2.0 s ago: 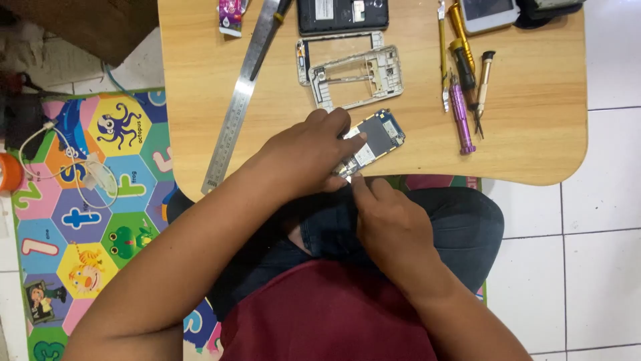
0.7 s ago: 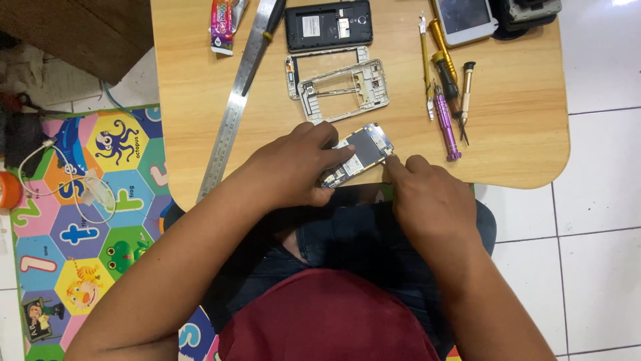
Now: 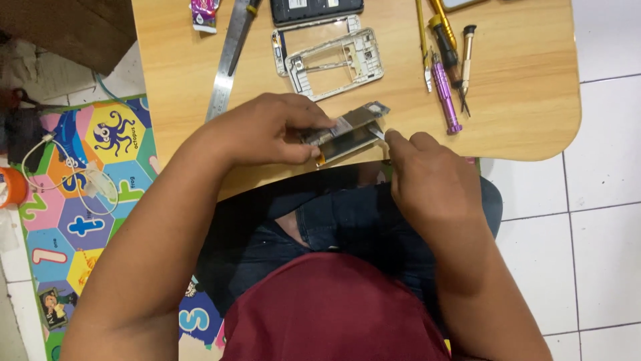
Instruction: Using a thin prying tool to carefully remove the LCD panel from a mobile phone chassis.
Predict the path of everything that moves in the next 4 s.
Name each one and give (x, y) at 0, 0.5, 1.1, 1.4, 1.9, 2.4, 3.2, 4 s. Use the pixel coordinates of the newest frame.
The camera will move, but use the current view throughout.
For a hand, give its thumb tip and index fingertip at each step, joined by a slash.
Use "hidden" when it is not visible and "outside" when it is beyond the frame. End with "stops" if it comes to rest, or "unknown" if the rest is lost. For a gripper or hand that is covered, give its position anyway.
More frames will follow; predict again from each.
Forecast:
blue phone circuit board: (347, 124) (345, 119) (329, 134) (332, 128) (339, 113) (337, 105) (329, 98) (313, 105)
silver LCD panel with orange flex cable: (350, 146) (350, 146) (325, 151) (328, 147) stops
silver metal tweezers: (379, 133) (377, 134) (397, 163) (371, 159) (363, 143) stops
left hand: (317, 151)/(334, 125) (309, 133)/(329, 119) (297, 132)/(316, 121) (302, 126)/(320, 114) (308, 108)/(320, 91) (302, 91)/(314, 83) (288, 98)/(302, 89) (282, 113)/(284, 102)
right hand: (399, 158)/(389, 137) (395, 157)/(387, 135) (410, 175)/(400, 162) (383, 174)/(377, 159) (382, 157)/(376, 155) (387, 154)/(379, 154) (390, 162)/(381, 146) (390, 166)/(379, 146)

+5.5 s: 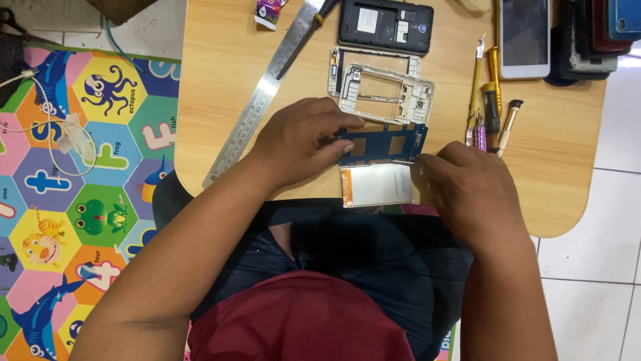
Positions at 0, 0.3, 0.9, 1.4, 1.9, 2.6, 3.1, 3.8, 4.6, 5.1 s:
blue phone circuit board: (382, 144) (379, 144) (374, 144) (378, 147) (392, 161) (371, 168) (381, 157) (371, 167) (374, 167) (369, 172)
silver metal tweezers: hidden (422, 179) (372, 177) (373, 181) hidden hidden (402, 193) (412, 207) (417, 195) (426, 172)
left hand: (350, 145)/(361, 121) (342, 152)/(356, 133) (341, 149)/(362, 128) (346, 150)/(366, 133) (351, 161)/(362, 151) (348, 147)/(336, 152) (354, 157)/(385, 138) (365, 201)/(387, 136) (380, 194)/(384, 140) (364, 202)/(389, 143)
right hand: (433, 174)/(425, 174) (440, 199)/(430, 178) (387, 189)/(380, 169) (386, 188)/(383, 166) (404, 189)/(397, 181) (409, 195)/(414, 162) (379, 205)/(380, 197) (423, 240)/(423, 205) (432, 229)/(426, 207) (436, 191)/(441, 183)

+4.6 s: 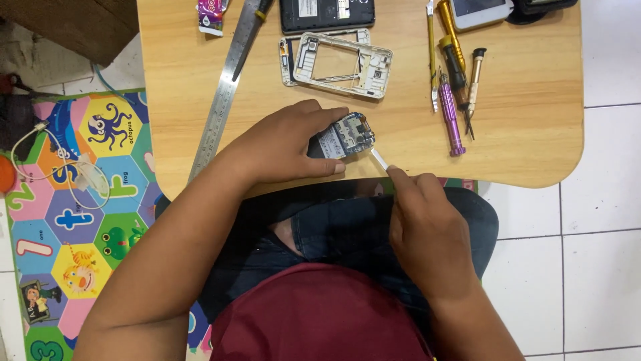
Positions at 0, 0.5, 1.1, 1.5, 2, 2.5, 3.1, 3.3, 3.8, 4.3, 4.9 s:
silver metal tweezers: (383, 162) (393, 139) (403, 159) stops
yellow-handled thin prying tool: (432, 54) (432, 54) (425, 33) (482, 118) (414, 223) (396, 229) (379, 231) (357, 230) (344, 231) (345, 232) (343, 222)
left hand: (341, 168)/(340, 114) (330, 179)/(343, 116) (324, 177)/(339, 115) (324, 175)/(342, 116) (336, 169)/(342, 113) (336, 140)/(335, 132) (334, 124)/(331, 126) (336, 123)/(331, 125) (333, 123)/(331, 126) (332, 124)/(331, 127) (336, 129)/(339, 124)
right hand: (401, 193)/(391, 172) (405, 155)/(409, 146) (430, 54)/(435, 36) (472, 120)/(491, 117) (396, 209)/(399, 210) (377, 211)/(380, 211) (357, 219)/(358, 213) (335, 223)/(336, 217) (323, 220)/(322, 216) (319, 222)/(320, 213) (327, 214)/(329, 199)

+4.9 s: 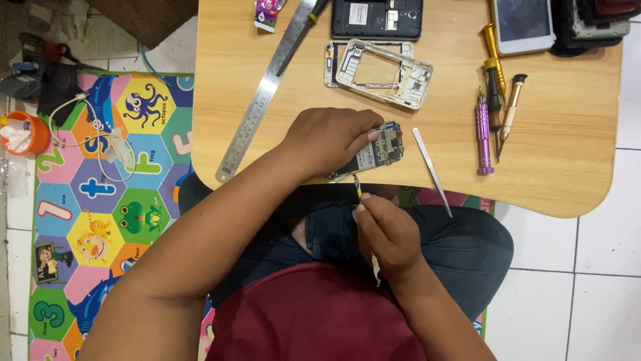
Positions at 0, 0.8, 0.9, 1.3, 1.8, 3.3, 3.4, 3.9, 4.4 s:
blue phone circuit board: (365, 153) (364, 152) (365, 153) (364, 151) (361, 151) (364, 150) (360, 156) (357, 124) (331, 149)
yellow-handled thin prying tool: (367, 223) (368, 220) (375, 223) (388, 241) (388, 236) (371, 218) (383, 214) (414, 208) (468, 127)
left hand: (374, 131)/(375, 128) (371, 132)/(377, 125) (373, 133)/(377, 126) (373, 130)/(373, 119) (371, 130)/(371, 124) (371, 130)/(369, 125) (368, 133)/(365, 128) (371, 108)/(368, 95) (309, 134)/(375, 151)
right hand: (353, 212)/(358, 197) (353, 207)/(357, 201) (364, 199)/(365, 194) (371, 228)/(376, 219) (364, 215)/(372, 204) (362, 198)/(364, 196) (375, 193)/(379, 194) (397, 186)/(403, 189) (480, 150)/(461, 145)

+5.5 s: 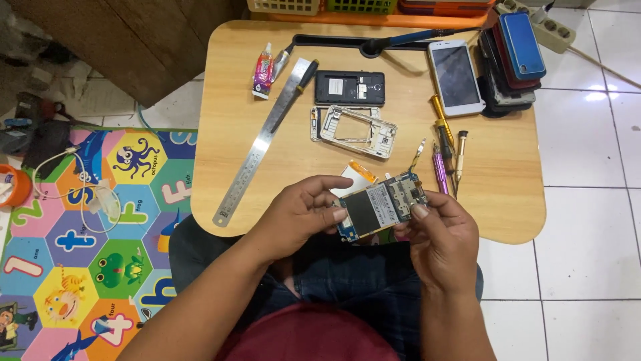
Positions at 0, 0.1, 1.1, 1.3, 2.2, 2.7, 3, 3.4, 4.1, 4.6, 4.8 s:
blue phone circuit board: (381, 207) (381, 207) (428, 193) (411, 198) (393, 209) (403, 232) (389, 200) (388, 208) (398, 215) (393, 211) (390, 209)
silver LCD panel with orange flex cable: (353, 179) (353, 179) (364, 192) (358, 192) (374, 194) stops
left hand: (344, 214)/(350, 183) (344, 211)/(348, 181) (331, 214)/(345, 196) (331, 215)/(341, 191) (356, 218)/(359, 186) (352, 221)/(362, 227) (358, 213)/(346, 172) (349, 230)/(345, 162) (366, 238)/(363, 186) (359, 234)/(359, 184) (355, 232)/(355, 182)
right hand: (417, 208)/(417, 194) (418, 210)/(420, 196) (466, 211)/(466, 205) (445, 216)/(450, 209) (429, 226)/(437, 210) (442, 228)/(451, 232) (430, 217)/(438, 207) (438, 221)/(442, 214) (453, 229)/(451, 210) (438, 233)/(445, 205) (430, 234)/(437, 204)

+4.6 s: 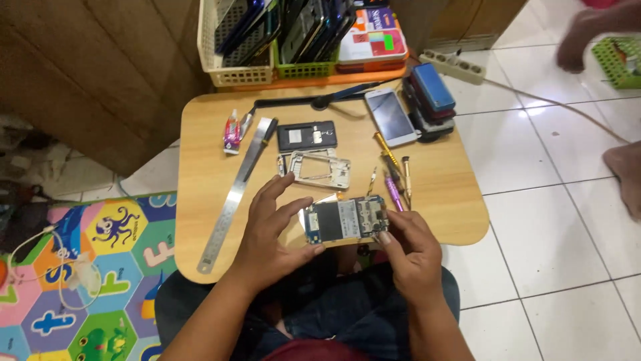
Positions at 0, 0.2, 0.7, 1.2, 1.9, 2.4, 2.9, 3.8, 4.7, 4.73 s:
blue phone circuit board: (345, 221) (342, 219) (329, 212) (323, 216) (305, 205) (315, 206) (321, 206) (325, 208) (323, 214) (323, 214)
silver metal tweezers: (348, 206) (348, 206) (348, 206) (348, 206) (348, 206) (357, 195) (362, 239) (361, 245) stops
left hand: (321, 245)/(312, 202) (318, 244)/(309, 201) (309, 233)/(301, 198) (301, 225)/(303, 225) (280, 207)/(288, 224) (291, 210)/(304, 206) (298, 220)/(306, 203) (295, 233)/(300, 196) (293, 218)/(293, 220) (293, 219)/(293, 220)
right hand: (384, 234)/(385, 210) (377, 235)/(379, 210) (360, 223)/(362, 206) (355, 221)/(353, 222) (368, 216)/(369, 210) (363, 208)/(361, 201) (374, 201)/(371, 194) (354, 207)/(354, 183) (357, 208)/(353, 213) (357, 208)/(353, 213)

